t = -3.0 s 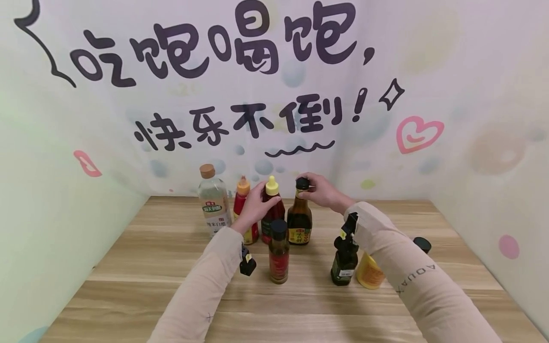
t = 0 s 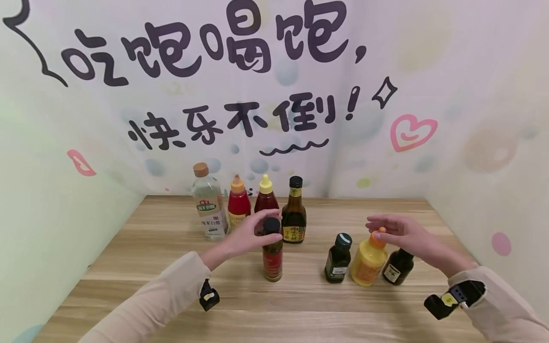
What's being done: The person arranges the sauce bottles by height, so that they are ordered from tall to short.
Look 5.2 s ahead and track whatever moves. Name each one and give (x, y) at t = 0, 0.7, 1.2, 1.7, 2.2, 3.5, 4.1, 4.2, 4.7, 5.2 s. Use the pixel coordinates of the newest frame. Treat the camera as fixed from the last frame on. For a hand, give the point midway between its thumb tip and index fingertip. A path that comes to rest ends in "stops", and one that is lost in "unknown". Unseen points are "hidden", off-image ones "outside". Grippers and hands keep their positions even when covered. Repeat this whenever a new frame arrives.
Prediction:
slim black-capped bottle with red label: (273, 254) (273, 254) (272, 254) (273, 247) (283, 243) (316, 230) (317, 224) (317, 223) (319, 221) (321, 220)
left hand: (280, 223) (279, 229) (280, 231) (281, 225) (292, 219) (328, 208) (326, 203) (325, 202) (329, 203) (329, 198)

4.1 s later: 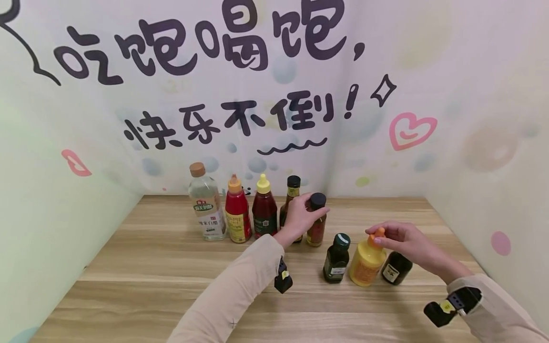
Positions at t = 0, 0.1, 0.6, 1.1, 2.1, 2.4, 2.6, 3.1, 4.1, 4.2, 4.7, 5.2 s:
yellow squeeze bottle with orange cap: (367, 260) (367, 260) (367, 260) (367, 260) (367, 260) (368, 260) (368, 260) (369, 259) (362, 219) (359, 217) (346, 218) (341, 220)
right hand: (370, 236) (370, 236) (370, 236) (370, 236) (369, 241) (369, 240) (368, 240) (369, 238) (361, 197) (358, 195) (345, 196) (340, 199)

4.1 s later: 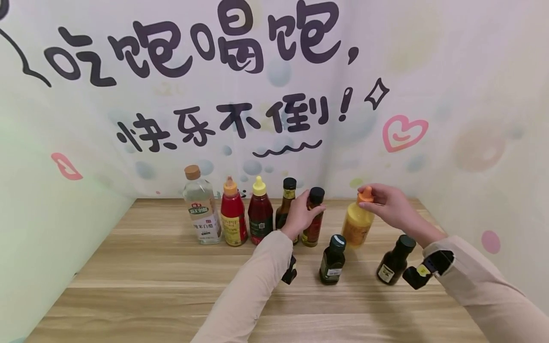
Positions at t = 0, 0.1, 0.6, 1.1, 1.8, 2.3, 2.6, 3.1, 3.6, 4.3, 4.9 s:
yellow squeeze bottle with orange cap: (358, 220) (355, 218) (341, 220) (337, 221) (337, 222) (336, 223) (336, 224) (337, 224) (340, 217) stops
left hand: (321, 201) (321, 201) (320, 202) (320, 202) (318, 201) (319, 202) (317, 199) (317, 198) (314, 202) (327, 217) (344, 241)
right hand: (356, 199) (353, 197) (340, 198) (335, 201) (334, 203) (334, 204) (333, 204) (334, 203) (348, 194) (385, 211) (393, 230)

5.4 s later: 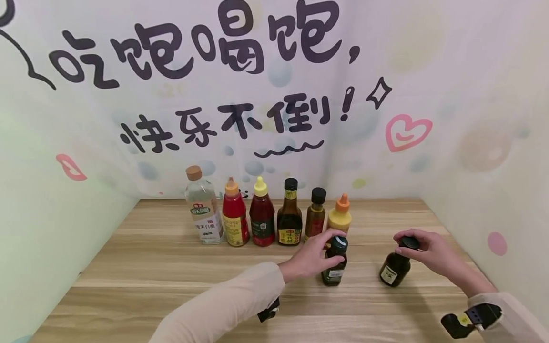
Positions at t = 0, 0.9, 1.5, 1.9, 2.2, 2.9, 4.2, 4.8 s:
square dark green bottle with sticker on cap: (335, 262) (335, 262) (344, 256) (354, 252) (356, 245) (362, 236) (362, 231) (362, 231)
left hand: (344, 245) (344, 245) (355, 238) (366, 232) (367, 227) (372, 219) (371, 213) (370, 212)

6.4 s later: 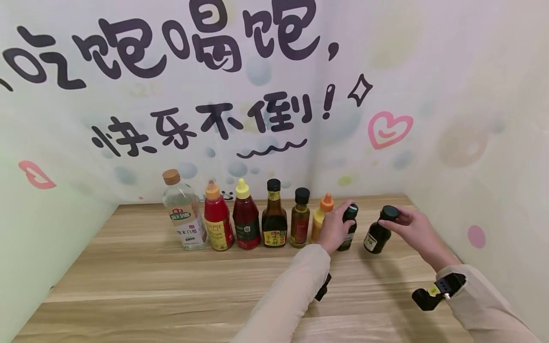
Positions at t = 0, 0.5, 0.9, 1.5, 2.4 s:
small dark bottle with cream label: (379, 232) (371, 229) (367, 230) stops
right hand: (381, 215) (372, 211) (368, 212) stops

